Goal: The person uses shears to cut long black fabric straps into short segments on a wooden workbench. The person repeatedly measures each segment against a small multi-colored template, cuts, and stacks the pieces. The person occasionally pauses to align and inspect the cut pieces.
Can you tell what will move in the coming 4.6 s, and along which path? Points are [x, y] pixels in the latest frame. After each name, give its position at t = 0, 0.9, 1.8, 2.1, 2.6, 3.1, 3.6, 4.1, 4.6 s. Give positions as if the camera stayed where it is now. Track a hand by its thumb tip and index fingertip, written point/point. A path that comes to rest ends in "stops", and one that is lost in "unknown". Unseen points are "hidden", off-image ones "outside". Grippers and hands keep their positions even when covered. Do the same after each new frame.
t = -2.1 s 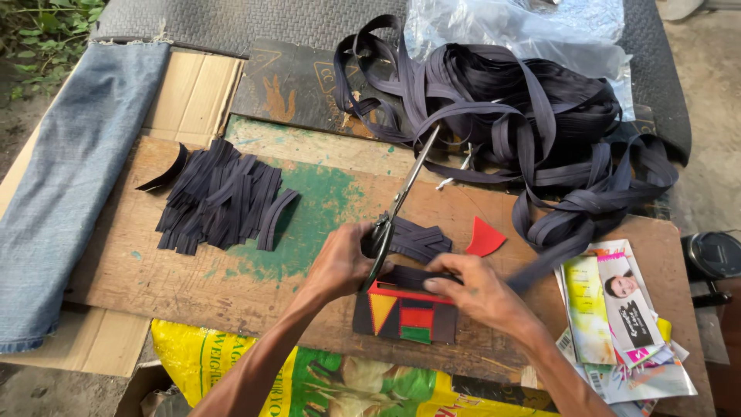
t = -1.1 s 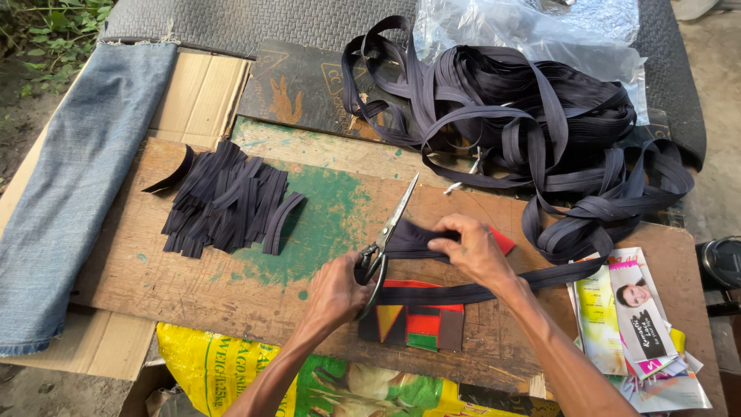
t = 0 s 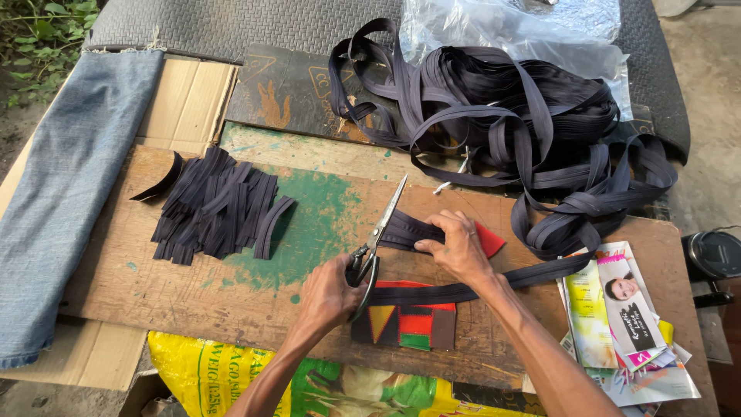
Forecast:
black-handled metal shears: [370, 249] [381, 228] [388, 233] [388, 235] [386, 234] [365, 306] [424, 341] [423, 334] [420, 335]
long black fabric strap: [446, 294] [432, 288] [435, 287] [434, 286] [435, 284] [439, 261] [442, 257] [445, 258] [463, 262]
left hand: [366, 282]/[355, 276] [376, 276]/[362, 264] [372, 264]/[363, 260] [370, 267]/[361, 256] [365, 268]/[363, 256] [375, 354]/[377, 328] outside/[423, 382] [426, 396]/[428, 367] [435, 388]/[421, 382]
right hand: [417, 245]/[425, 222] [414, 294]/[416, 284] [445, 289]/[449, 288] [446, 288]/[448, 286] [443, 286]/[449, 282] [448, 266]/[447, 263] stops

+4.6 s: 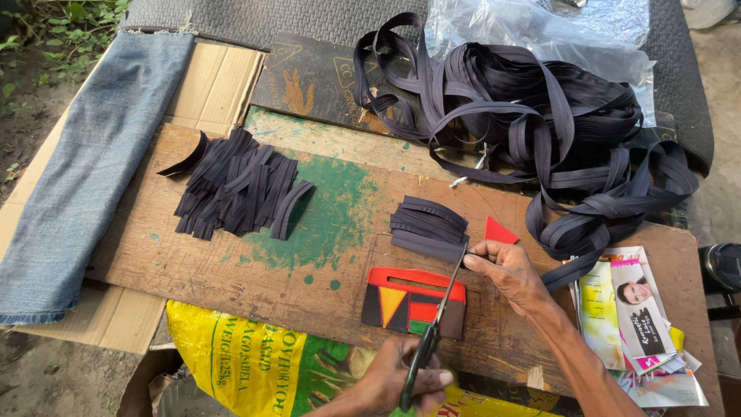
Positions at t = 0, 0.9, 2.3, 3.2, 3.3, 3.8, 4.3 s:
black-handled metal shears: [435, 324] [415, 235] [401, 224] stops
long black fabric strap: [480, 257] [457, 284] [452, 279] [460, 272] [458, 270] [440, 268] [432, 283]
left hand: [448, 376]/[435, 370] [435, 281]/[418, 265] [387, 257]/[383, 249] [390, 257]/[381, 249] [389, 257]/[380, 249] [391, 264]/[378, 251] [388, 253]/[375, 252]
right hand: [469, 261]/[466, 260] [439, 292]/[444, 267] [463, 281]/[467, 279] [627, 326]/[598, 314] [633, 326]/[602, 313] [438, 277]/[443, 250] [435, 342]/[431, 258]

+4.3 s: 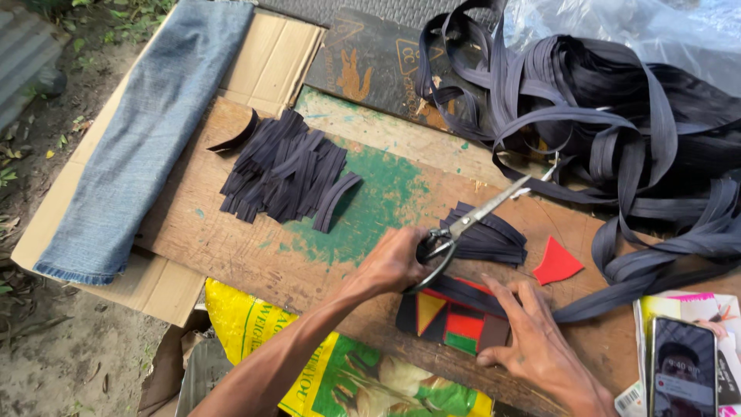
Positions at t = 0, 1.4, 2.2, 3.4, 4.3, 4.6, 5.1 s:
black-handled metal shears: [454, 233] [449, 224] [458, 217] [456, 225] [450, 331] [421, 231] [458, 223]
long black fabric strap: [484, 301] [520, 280] [503, 284] [500, 281] [503, 262] [497, 273] [509, 273]
left hand: [439, 262]/[424, 258] [439, 249]/[424, 247] [437, 260]/[428, 245] [432, 252]/[430, 238] [454, 389]/[458, 358] [408, 267]/[398, 255] [446, 257]/[446, 238]
right hand: [478, 363]/[486, 273] [558, 334]/[576, 313] [507, 289]/[512, 283] [512, 283]/[516, 281] [513, 265]/[515, 266] [508, 276]/[511, 277] [521, 278]/[524, 276]

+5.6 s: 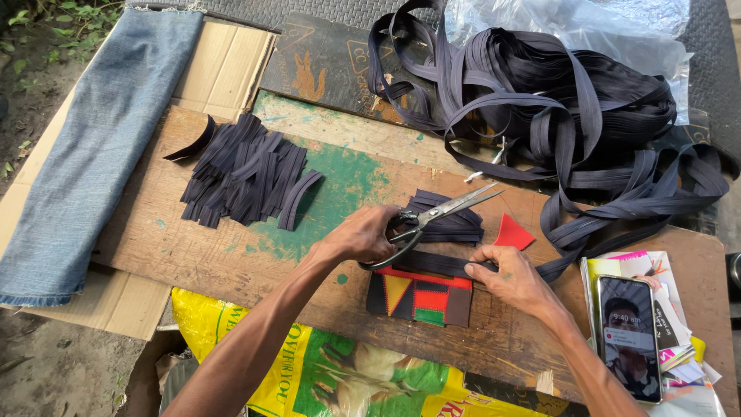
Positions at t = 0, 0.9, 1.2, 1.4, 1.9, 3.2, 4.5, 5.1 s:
black-handled metal shears: [421, 220] [422, 222] [423, 222] [410, 203] [442, 343] [446, 325] [436, 236] [395, 210]
long black fabric strap: [457, 268] [458, 266] [458, 267] [458, 260] [467, 247] [481, 248] [468, 280] [459, 265]
left hand: [392, 244]/[390, 237] [391, 248]/[390, 233] [392, 247]/[391, 236] [403, 236]/[392, 229] [438, 412]/[445, 382] [459, 375]/[449, 367] [446, 279]/[425, 267] [388, 252]/[379, 240]
right hand: [469, 268]/[474, 266] [469, 266]/[474, 264] [468, 268]/[475, 266] [471, 261]/[474, 263] [479, 252]/[477, 250] [477, 256]/[473, 254] [454, 289]/[462, 264] [471, 270]/[476, 270]

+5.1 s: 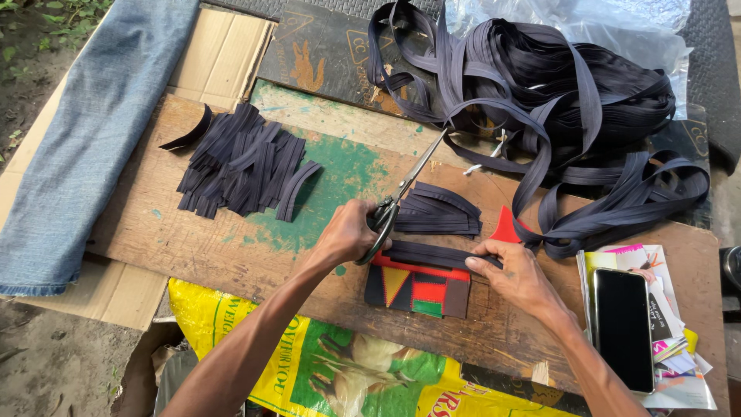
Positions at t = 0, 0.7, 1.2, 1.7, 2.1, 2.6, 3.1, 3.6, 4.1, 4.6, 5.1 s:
black-handled metal shears: [394, 203] [401, 204] [402, 203] [404, 205] [404, 204] [405, 205] [401, 262] [445, 313] [445, 314] [434, 308] [434, 304]
long black fabric strap: [457, 258] [456, 258] [457, 258] [457, 259] [456, 257] [453, 258] [470, 245] [477, 240] [483, 243] [512, 214] [493, 229]
left hand: [387, 244]/[377, 232] [383, 235]/[382, 227] [383, 238]/[383, 228] [388, 237]/[384, 229] [386, 239]/[385, 229] [382, 242]/[383, 230] [411, 318]/[415, 297] [443, 372]/[448, 350] [457, 366]/[447, 354] [414, 335]/[404, 306] [408, 271]/[406, 261]
right hand: [470, 263]/[474, 263] [468, 261]/[472, 260] [468, 260]/[471, 260] [468, 261]/[470, 260] [468, 261]/[472, 259] [466, 261]/[472, 258] [478, 246]/[478, 243] [481, 247]/[478, 244] [478, 248]/[476, 245] [504, 236]/[512, 213] [445, 212]/[451, 200]

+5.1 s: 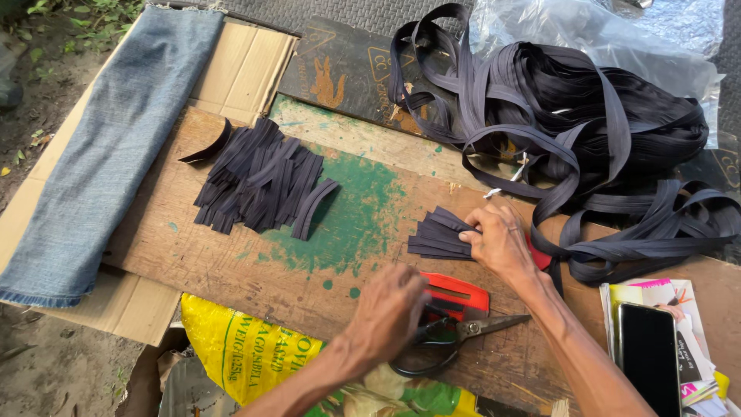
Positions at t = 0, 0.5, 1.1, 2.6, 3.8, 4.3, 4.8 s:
small stack of cut black strap pieces: [446, 235] [481, 203] [487, 214] [443, 238] [447, 232] [445, 228] [474, 223]
narrow bunch of cut black strap pieces: hidden [454, 243] [448, 209] [395, 216] [394, 221] [402, 223] [398, 227]
left hand: [425, 299]/[423, 288] [433, 234]/[429, 223] [449, 206]/[453, 209] [400, 211]/[403, 211] [401, 216]/[401, 209] [405, 234]/[409, 216] [402, 235]/[405, 218]
right hand: [462, 236]/[469, 223] [489, 209]/[486, 204] [484, 211]/[470, 212] [453, 255]/[460, 241] [455, 250]/[462, 237] [450, 248]/[465, 231] [479, 238]/[480, 232]

